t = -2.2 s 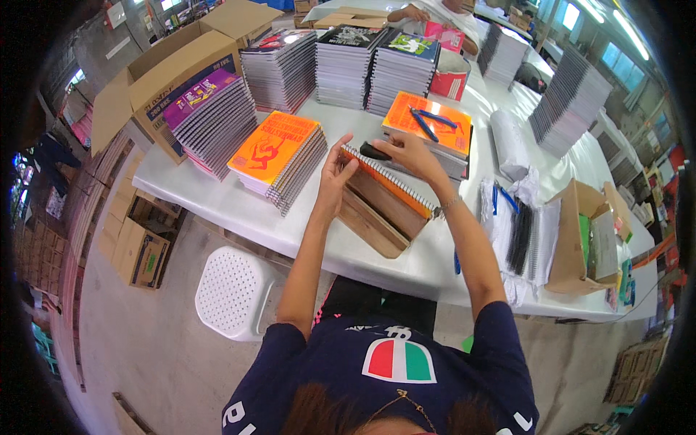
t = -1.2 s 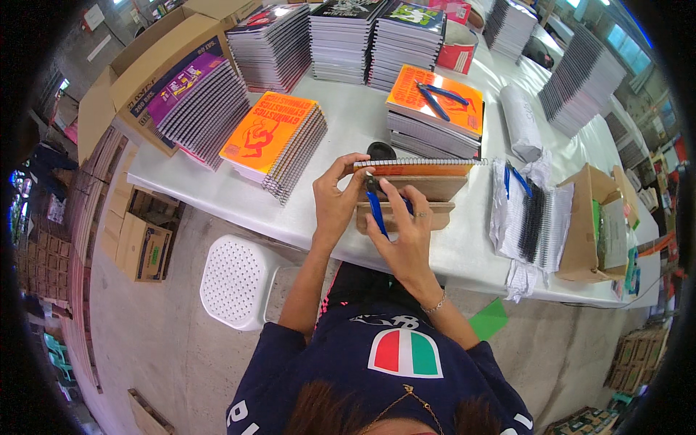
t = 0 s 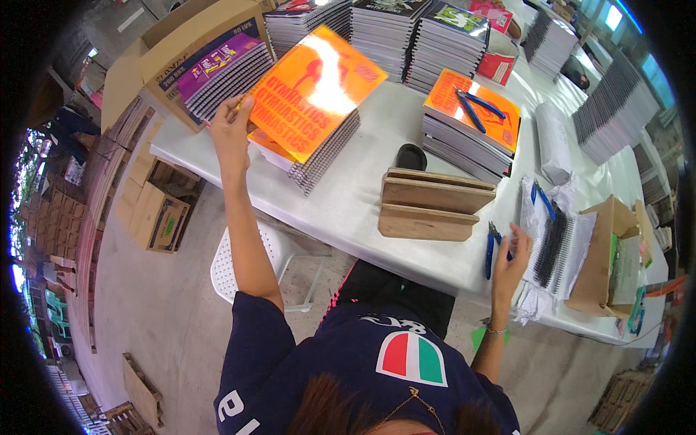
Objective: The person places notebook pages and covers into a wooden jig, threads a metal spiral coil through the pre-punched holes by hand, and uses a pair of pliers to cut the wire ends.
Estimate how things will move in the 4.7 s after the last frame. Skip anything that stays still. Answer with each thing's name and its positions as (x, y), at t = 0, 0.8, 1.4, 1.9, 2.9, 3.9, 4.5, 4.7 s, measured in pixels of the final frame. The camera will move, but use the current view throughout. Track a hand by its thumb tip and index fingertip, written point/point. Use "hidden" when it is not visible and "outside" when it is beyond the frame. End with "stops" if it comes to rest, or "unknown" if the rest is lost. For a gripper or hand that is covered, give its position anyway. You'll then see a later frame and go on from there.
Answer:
orange spiral notebook: (315, 92) (300, 117) stops
orange spiral notebook: (473, 109) (473, 109) (479, 105) (554, 104) (398, 179) (407, 180) (420, 179) (416, 178)
metal spiral coil: hidden hidden hidden hidden hidden (577, 265) (568, 257) (524, 241)
left hand: (247, 98)/(248, 97) (250, 122)/(254, 124) (229, 137)/(234, 128) (246, 156)/(241, 144) (372, 175)/(361, 141) (375, 151)/(367, 131) (471, 215)/(459, 186) (468, 210)/(453, 190)
right hand: (505, 240)/(512, 226) (523, 137)/(527, 127) (516, 114)/(517, 111) (560, 143)/(570, 139) (563, 269)/(571, 268) (567, 287)/(570, 286) (587, 252)/(592, 244) (514, 221)/(515, 209)

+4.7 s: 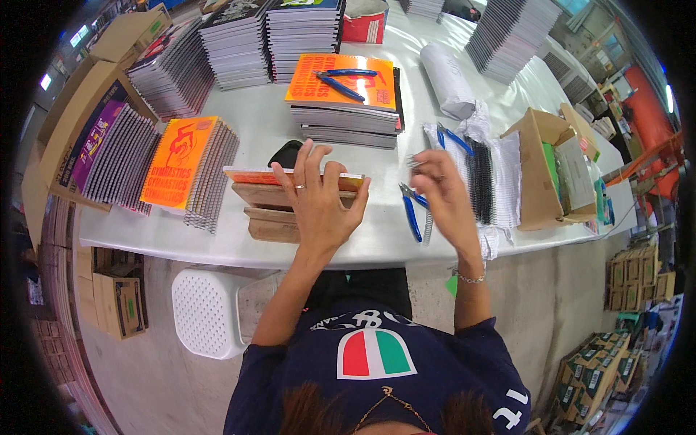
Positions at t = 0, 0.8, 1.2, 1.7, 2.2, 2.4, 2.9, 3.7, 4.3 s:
metal spiral coil: (426, 201) (394, 185) (411, 169) (386, 185) (392, 207) (392, 207) (392, 207) (384, 220) (369, 228)
black oval rubber pad: (285, 154) (285, 154) (285, 154) (285, 154) (285, 154) (286, 157) (364, 158) (350, 185) (333, 174)
left hand: (367, 184)/(342, 172) (363, 187)/(354, 177) (353, 203)/(351, 191) (357, 194)/(360, 177) (359, 198)/(358, 183) (356, 199)/(356, 185) (346, 191)/(322, 171) (326, 193)/(308, 177) (320, 196)/(303, 177)
right hand: (419, 178)/(416, 165) (380, 187)/(373, 176) (383, 197)/(368, 188) (377, 196)/(374, 189) (322, 169)/(304, 151) (305, 178)/(291, 164) (398, 151)/(386, 156) (371, 210)/(379, 190) (352, 198)/(364, 179)

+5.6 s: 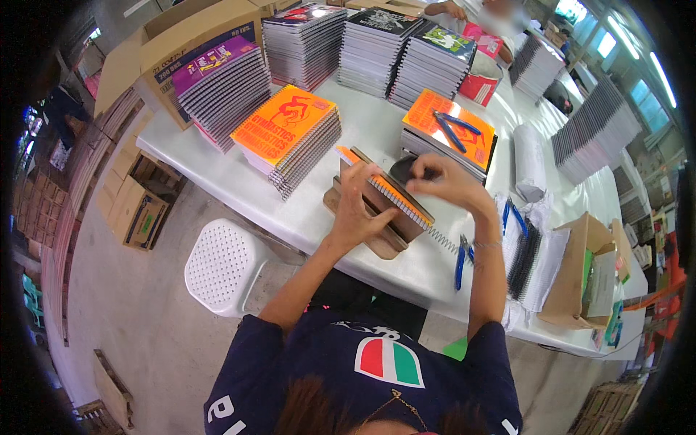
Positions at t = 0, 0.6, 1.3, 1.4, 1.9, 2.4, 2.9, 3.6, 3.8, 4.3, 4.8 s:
orange spiral notebook: (384, 187) (387, 192) (383, 183) (383, 190) (394, 187) (409, 187) (413, 187) (410, 185) (409, 182) (284, 99) (293, 123)
metal spiral coil: (424, 221) (412, 205) (396, 188) (396, 198) (395, 180) (413, 180) (415, 180) (415, 178) (413, 175) (307, 107) (315, 138)
blue-handled pliers: (464, 257) (464, 257) (464, 257) (464, 257) (464, 257) (465, 260) (359, 197) (402, 235) (465, 249) (467, 249) (475, 259)
black oval rubber pad: (407, 171) (391, 169) (366, 147) (363, 161) (388, 150) (381, 162) stops
wooden slotted jig: (376, 214) (376, 214) (376, 214) (376, 214) (376, 214) (395, 217) stops
left hand: (396, 209)/(374, 167) (375, 188)/(358, 162) (370, 181)/(344, 144) (371, 182)/(344, 146) (372, 172)/(352, 144) (368, 171)/(362, 168) (362, 177)/(368, 165) (364, 174)/(368, 159) (359, 167)/(359, 159) (334, 49)/(338, 51) (283, 120)/(283, 101)
right hand: (409, 195)/(423, 186) (402, 185)/(417, 178) (372, 167)/(392, 163) (371, 170)/(390, 165) (393, 163)/(397, 148) (455, 267)/(474, 250) (357, 216)/(373, 187) (406, 236)/(410, 220) (462, 256)/(471, 243) (465, 254)/(473, 243) (503, 155)/(511, 151)

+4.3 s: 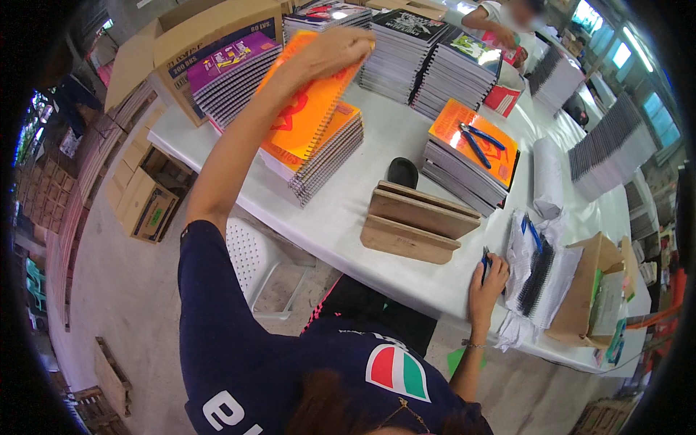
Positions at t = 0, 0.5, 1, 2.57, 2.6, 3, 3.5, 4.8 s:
orange spiral notebook: (307, 100) (314, 123) stops
orange spiral notebook: (474, 141) (474, 141) (476, 142) (487, 215) (473, 210) (398, 186) (392, 182) (420, 189)
metal spiral coil: (331, 109) (336, 140) stops
metal spiral coil: hidden hidden hidden hidden hidden hidden (539, 285) (501, 237)
left hand: (362, 50)/(365, 52) (303, 120)/(303, 101) (293, 117)/(296, 99) (379, 193)/(373, 159) (379, 192)/(372, 159) (373, 186)/(367, 153) (354, 141)/(364, 135) (461, 221)/(450, 209)
right hand: (482, 267)/(490, 256) (525, 169)/(532, 165) (513, 164)/(516, 163) (493, 227)/(503, 215) (487, 225)/(496, 212) (543, 283)/(554, 274) (529, 299)/(529, 303) (475, 229)/(472, 216)

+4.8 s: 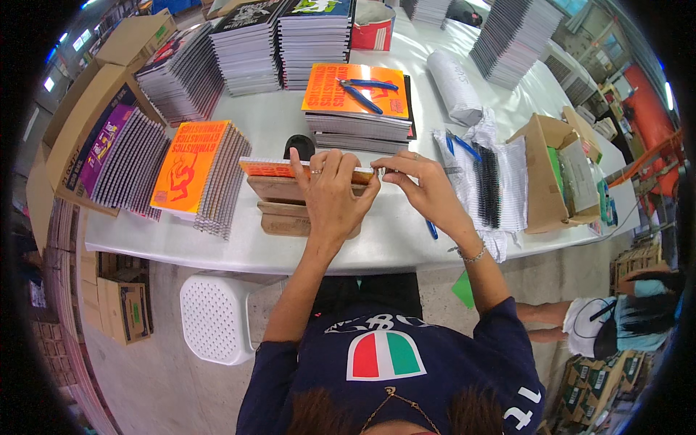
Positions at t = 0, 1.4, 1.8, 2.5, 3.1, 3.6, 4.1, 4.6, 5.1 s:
orange spiral notebook: (304, 171) (300, 185) (312, 173) (300, 183) (303, 177) (294, 183) (308, 186) (308, 180) (307, 176)
metal spiral coil: (411, 176) (489, 230) (489, 230) (444, 221) (408, 220) (439, 250) (409, 231) (387, 222) (374, 204)
black oval rubber pad: (299, 148) (342, 159) (388, 157) (377, 192) (367, 191) (344, 214) (348, 161) (351, 183) (324, 163)
left hand: (373, 175)/(355, 170) (336, 189)/(335, 177) (329, 175)/(310, 164) (325, 196)/(314, 182) (335, 197)/(318, 173) (322, 201)/(288, 174) (334, 207)/(300, 176) (308, 189)/(288, 168) (309, 185)/(277, 164)
right hand: (389, 177)/(380, 166) (368, 150)/(354, 162) (415, 149)/(400, 156) (405, 218)/(393, 193) (388, 213)/(389, 198) (369, 246)/(358, 223) (348, 180)/(350, 169) (383, 196)/(372, 189) (354, 185)/(350, 177)

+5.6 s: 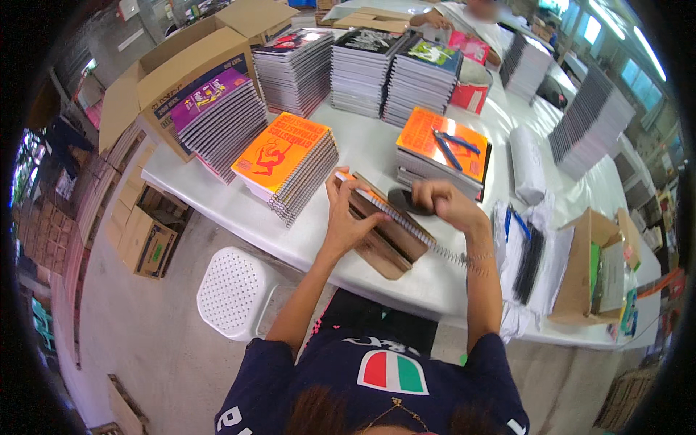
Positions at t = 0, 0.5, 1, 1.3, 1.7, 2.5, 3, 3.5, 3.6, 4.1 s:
orange spiral notebook: (383, 207) (392, 211) (389, 208) (394, 203) (390, 205) (409, 210) (409, 216) stops
metal spiral coil: (430, 241) (419, 228) (408, 215) (405, 206) (399, 211) (419, 206) stops
blue-handled pliers: (475, 267) (475, 267) hidden hidden hidden (474, 259) (387, 246) (362, 236) (362, 235) (422, 252)
black oval rubber pad: (407, 201) (400, 198) (385, 174) (377, 164) (370, 174) (371, 189) stops
wooden slotted jig: (386, 239) (386, 239) (386, 239) (386, 239) (386, 239) (407, 247) (400, 239) stops
left hand: (383, 217)/(366, 188) (374, 201)/(358, 177) (360, 188)/(352, 168) (361, 185)/(357, 163) (361, 187)/(359, 159) (369, 208)/(365, 197) (367, 211)/(366, 197) (361, 216)/(369, 200) (359, 215)/(367, 200) (362, 210)/(367, 196)
right hand: (427, 212)/(429, 210) (419, 201)/(424, 197) (383, 186)/(397, 185) (376, 173)/(394, 173) (376, 180)/(390, 184) (457, 267)/(484, 249) (382, 266)/(398, 232) (355, 257)/(371, 224) (356, 255)/(372, 223) (415, 258)/(429, 234)

